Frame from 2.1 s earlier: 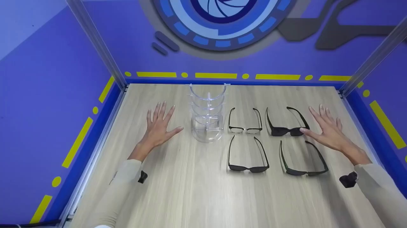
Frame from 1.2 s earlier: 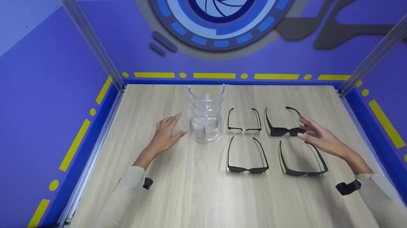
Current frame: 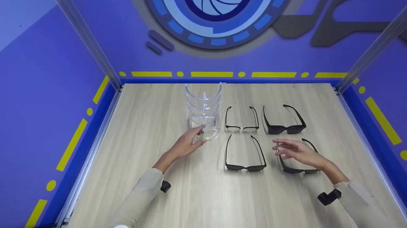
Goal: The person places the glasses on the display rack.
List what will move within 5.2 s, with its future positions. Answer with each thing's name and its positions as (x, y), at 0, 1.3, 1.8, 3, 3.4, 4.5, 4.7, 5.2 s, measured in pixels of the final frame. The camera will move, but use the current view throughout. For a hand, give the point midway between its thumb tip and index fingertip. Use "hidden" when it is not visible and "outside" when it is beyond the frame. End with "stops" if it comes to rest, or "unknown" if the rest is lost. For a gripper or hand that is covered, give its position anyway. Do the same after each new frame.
slim black sunglasses: (245, 167) (245, 167) (245, 167) (246, 168) (245, 168) (230, 169) (229, 169) (227, 168)
left hand: (207, 135) (226, 149) (229, 154) (229, 157) (229, 156) (214, 157) (213, 158) (210, 156)
right hand: (278, 147) (270, 152) (267, 159) (267, 161) (266, 160) (252, 159) (251, 159) (248, 158)

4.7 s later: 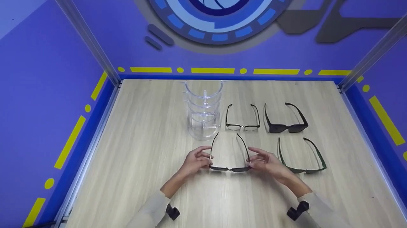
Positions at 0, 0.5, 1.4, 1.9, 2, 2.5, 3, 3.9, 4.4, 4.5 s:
slim black sunglasses: (230, 168) (227, 167) (219, 160) (214, 154) (214, 153) (211, 148) (209, 143) (207, 134) (206, 129) (205, 129)
left hand: (214, 157) (210, 155) (202, 150) (197, 144) (196, 144) (193, 140) (192, 134) (190, 127) (188, 123) (188, 122)
right hand: (252, 158) (248, 157) (240, 150) (236, 145) (235, 144) (231, 139) (230, 134) (227, 126) (226, 121) (226, 121)

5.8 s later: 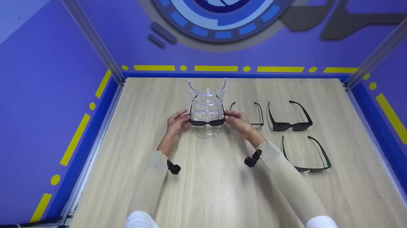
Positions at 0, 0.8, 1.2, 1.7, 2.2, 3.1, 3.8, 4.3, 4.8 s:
left hand: (191, 116) (189, 116) (187, 120) (185, 124) (196, 129) (232, 143) (255, 149) (269, 153) (280, 155)
right hand: (227, 119) (229, 117) (233, 120) (243, 127) (252, 136) (301, 140) (339, 143) (339, 150) (330, 155)

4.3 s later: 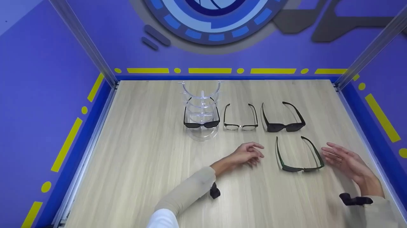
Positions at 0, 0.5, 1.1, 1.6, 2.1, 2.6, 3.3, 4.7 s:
green-framed sunglasses: (303, 168) (303, 168) (303, 170) (302, 171) (298, 171) (293, 173) (282, 174) (249, 172)
left hand: (264, 154) (275, 156) (279, 159) (279, 158) (277, 156) (273, 156) (263, 156) (231, 157)
right hand: (331, 149) (323, 155) (320, 157) (320, 159) (319, 159) (315, 161) (304, 161) (272, 158)

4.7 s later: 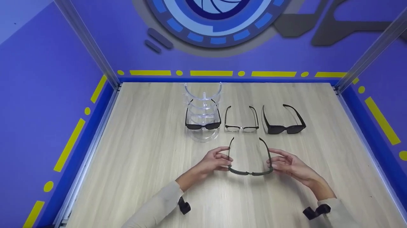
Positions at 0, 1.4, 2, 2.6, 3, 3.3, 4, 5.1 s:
green-framed sunglasses: (250, 173) (234, 170) (230, 165) (224, 158) (218, 153) (216, 148) (210, 137) (206, 125)
left hand: (232, 158) (216, 156) (211, 151) (204, 146) (199, 140) (196, 136) (191, 127) (189, 118)
right hand: (273, 160) (257, 157) (253, 151) (247, 144) (242, 140) (239, 136) (232, 124) (229, 117)

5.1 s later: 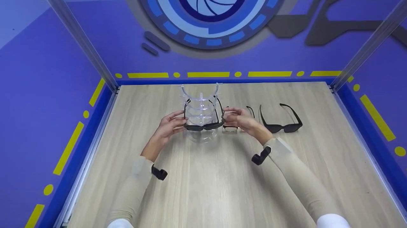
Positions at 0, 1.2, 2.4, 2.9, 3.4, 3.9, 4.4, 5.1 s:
left hand: (187, 119) (184, 112) (180, 118) (183, 124) (186, 128) (189, 134) (196, 139) (210, 142)
right hand: (226, 117) (221, 113) (226, 117) (229, 121) (235, 121) (240, 127) (245, 132) (253, 136)

